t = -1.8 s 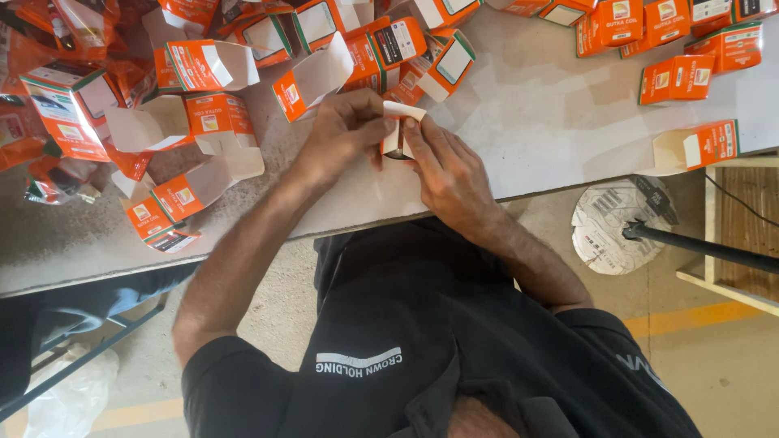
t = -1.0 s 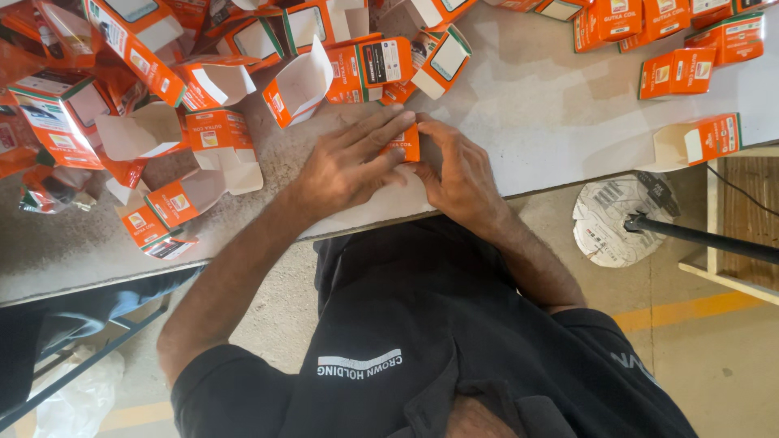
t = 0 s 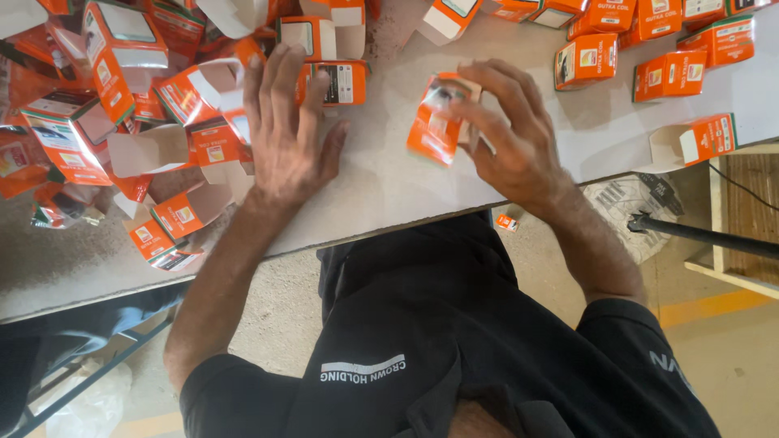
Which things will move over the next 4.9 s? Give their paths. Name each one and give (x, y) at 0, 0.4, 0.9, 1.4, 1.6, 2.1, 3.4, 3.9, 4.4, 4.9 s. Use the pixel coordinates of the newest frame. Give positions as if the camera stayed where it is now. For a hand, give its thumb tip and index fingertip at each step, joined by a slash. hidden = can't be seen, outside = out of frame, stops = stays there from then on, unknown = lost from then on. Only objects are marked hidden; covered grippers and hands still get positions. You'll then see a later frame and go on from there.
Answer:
orange carton: (441, 118) (441, 110) (441, 99) (428, 129) (410, 134) (413, 131) (402, 139) (399, 141) (402, 145) (410, 154)
orange and green plastic pouch: hidden hidden hidden (381, 5) (435, 162) (407, 151) (400, 147) (395, 149) (401, 150) hidden
left hand: (342, 123)/(319, 81) (401, 98)/(397, 47) unknown
right hand: (461, 126)/(455, 105) (541, 36)/(552, 9) (436, 129)/(451, 69) (426, 164)/(444, 115) (427, 163)/(435, 124) (418, 175)/(431, 125) (410, 175)/(433, 123) (419, 171)/(400, 134) (421, 167)/(424, 135) (418, 169)/(430, 137)

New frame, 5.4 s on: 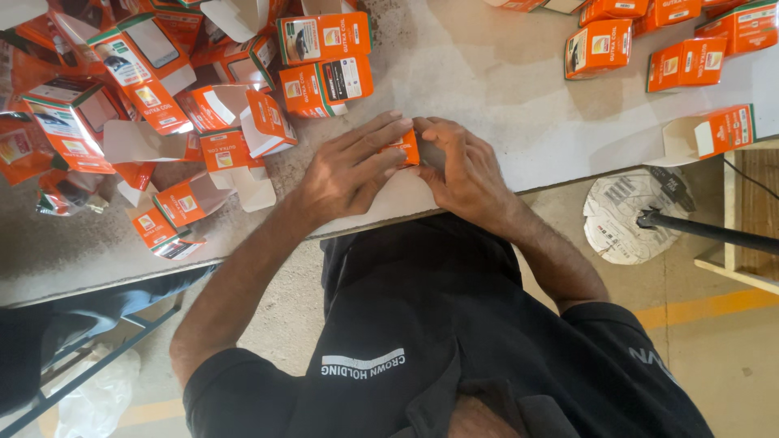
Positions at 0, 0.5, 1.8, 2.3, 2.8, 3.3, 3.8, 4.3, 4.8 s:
orange carton: (404, 147) (413, 156) (563, 16) stops
orange carton: hidden hidden (394, 147) (406, 143) (400, 132) (396, 127) (401, 143) (395, 136) (402, 141)
orange and green plastic pouch: hidden hidden hidden (297, 64) (403, 144) (398, 142) (399, 148) hidden hidden
left hand: (394, 170)/(398, 154) (399, 161)/(383, 171) (251, 43)/(239, 14) (280, 107)/(266, 77) (418, 169)/(402, 141) (401, 152)/(377, 123) (404, 151)/(388, 121) (394, 147)/(393, 126) (392, 147)/(403, 127)
right hand: (415, 166)/(431, 135) (418, 164)/(414, 139) (396, 169)/(394, 116) (407, 173)/(417, 122) (413, 167)/(415, 127) (407, 174)/(414, 116) (408, 172)/(412, 120) (417, 167)/(405, 128) (421, 163)/(417, 142)

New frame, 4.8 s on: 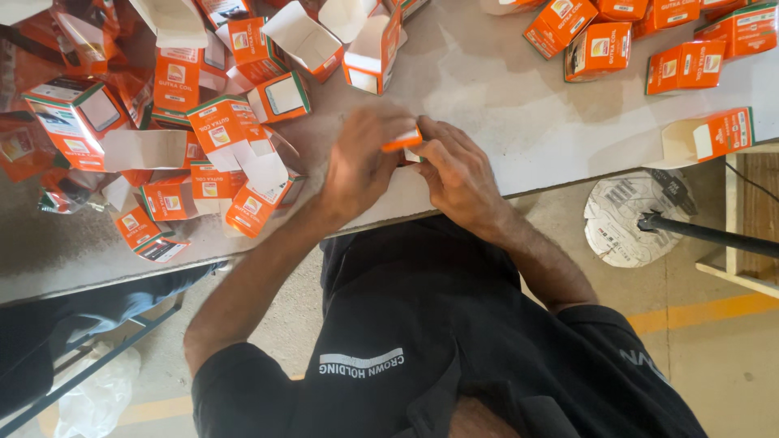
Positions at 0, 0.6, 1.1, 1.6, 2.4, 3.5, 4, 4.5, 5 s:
orange carton: (403, 142) (409, 150) (454, 107) (511, 21) stops
orange carton: (371, 55) (371, 55) (371, 55) (409, 113) (400, 138) (390, 135) (397, 142) (399, 145) (400, 152)
orange and green plastic pouch: hidden hidden hidden hidden (405, 198) (380, 139) hidden hidden hidden
left hand: (393, 148)/(403, 128) (401, 167)/(397, 160) (393, 142)/(389, 115) (312, 114)/(301, 85) (395, 209)/(385, 201) (392, 129)/(391, 119) (395, 145)/(396, 126) (402, 165)/(397, 153) (391, 179)/(392, 156)
right hand: (422, 165)/(418, 143) (420, 167)/(423, 133) (458, 134)/(477, 95) (405, 149)/(428, 85) (406, 162)/(410, 118) (402, 165)/(404, 123) (403, 164)/(407, 134) (406, 163)/(424, 125) (425, 155)/(419, 115)

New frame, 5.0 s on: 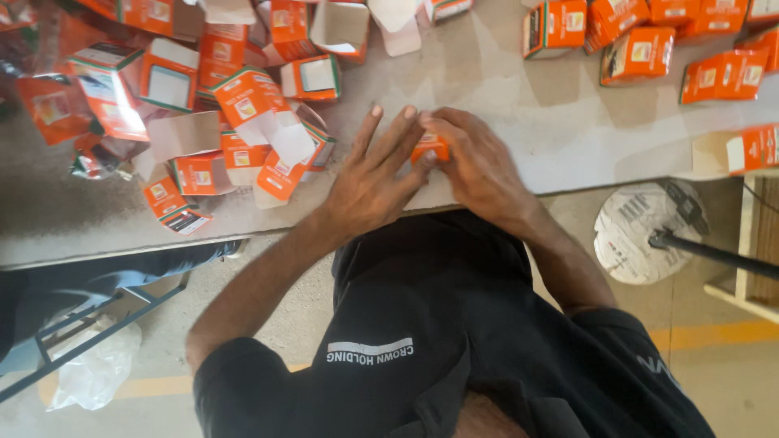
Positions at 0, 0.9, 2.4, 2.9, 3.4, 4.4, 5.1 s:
orange carton: (428, 146) (577, 62) stops
orange carton: hidden hidden hidden (316, 77) (352, 175) (400, 139) (413, 133)
orange and green plastic pouch: hidden hidden hidden hidden hidden outside (421, 159)
left hand: (415, 173)/(419, 150) (337, 121)/(346, 102) unknown
right hand: (449, 152)/(449, 112) (442, 143)/(451, 52) unknown

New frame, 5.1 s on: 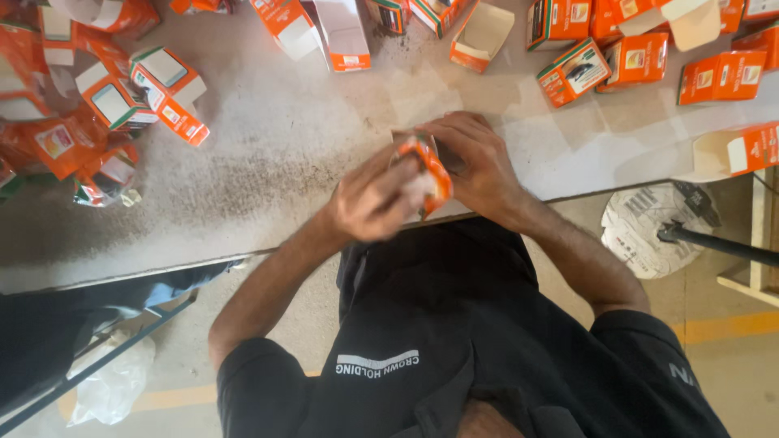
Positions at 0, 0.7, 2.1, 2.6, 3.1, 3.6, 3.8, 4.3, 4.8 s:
orange carton: (414, 148) (394, 134) (411, 141) (416, 144) (549, 70) (605, 41) stops
orange carton: (482, 35) (482, 35) (482, 35) (482, 35) (482, 35) (427, 138) (408, 140) (415, 147) (414, 137)
orange and green plastic pouch: (424, 174) (390, 136) hidden hidden hidden hidden hidden hidden hidden
orange and green plastic pouch: hidden hidden hidden hidden hidden hidden hidden (287, 152) (404, 157)
left hand: (410, 194)/(414, 187) (374, 135)/(378, 127) (404, 141)/(414, 124) (413, 170)/(410, 156) (460, 108)/(472, 59) (325, 100)/(327, 79) (231, 10)/outside (321, 168)/(302, 140) (408, 178)/(403, 147)
right hand: (427, 167)/(422, 126) (410, 170)/(419, 120) (424, 167)/(429, 146) (426, 170)/(436, 132) (522, 88)/(561, 34) (434, 165)/(439, 113) (413, 166)/(417, 116) (419, 173)/(429, 126) (428, 173)/(435, 126)

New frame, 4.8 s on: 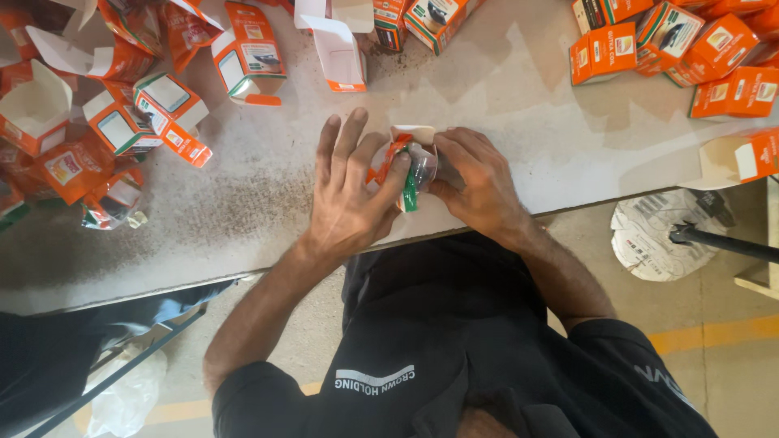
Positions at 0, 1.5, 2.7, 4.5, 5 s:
orange carton: (414, 152) (409, 139) (423, 145) (598, 53) (598, 53)
orange carton: (351, 200) (351, 200) (351, 200) (406, 165) (424, 168)
orange and green plastic pouch: (404, 172) (408, 144) hidden hidden hidden
orange and green plastic pouch: hidden hidden hidden (169, 22) (418, 219)
left hand: (409, 193)/(402, 163) (412, 141)/(408, 123) (411, 176)/(416, 155) (185, 23)/outside (411, 230)/(379, 231)
right hand: (429, 186)/(434, 139) (427, 162)/(427, 122) (425, 164)/(448, 128) (423, 191)/(427, 145) (427, 171)/(434, 144)

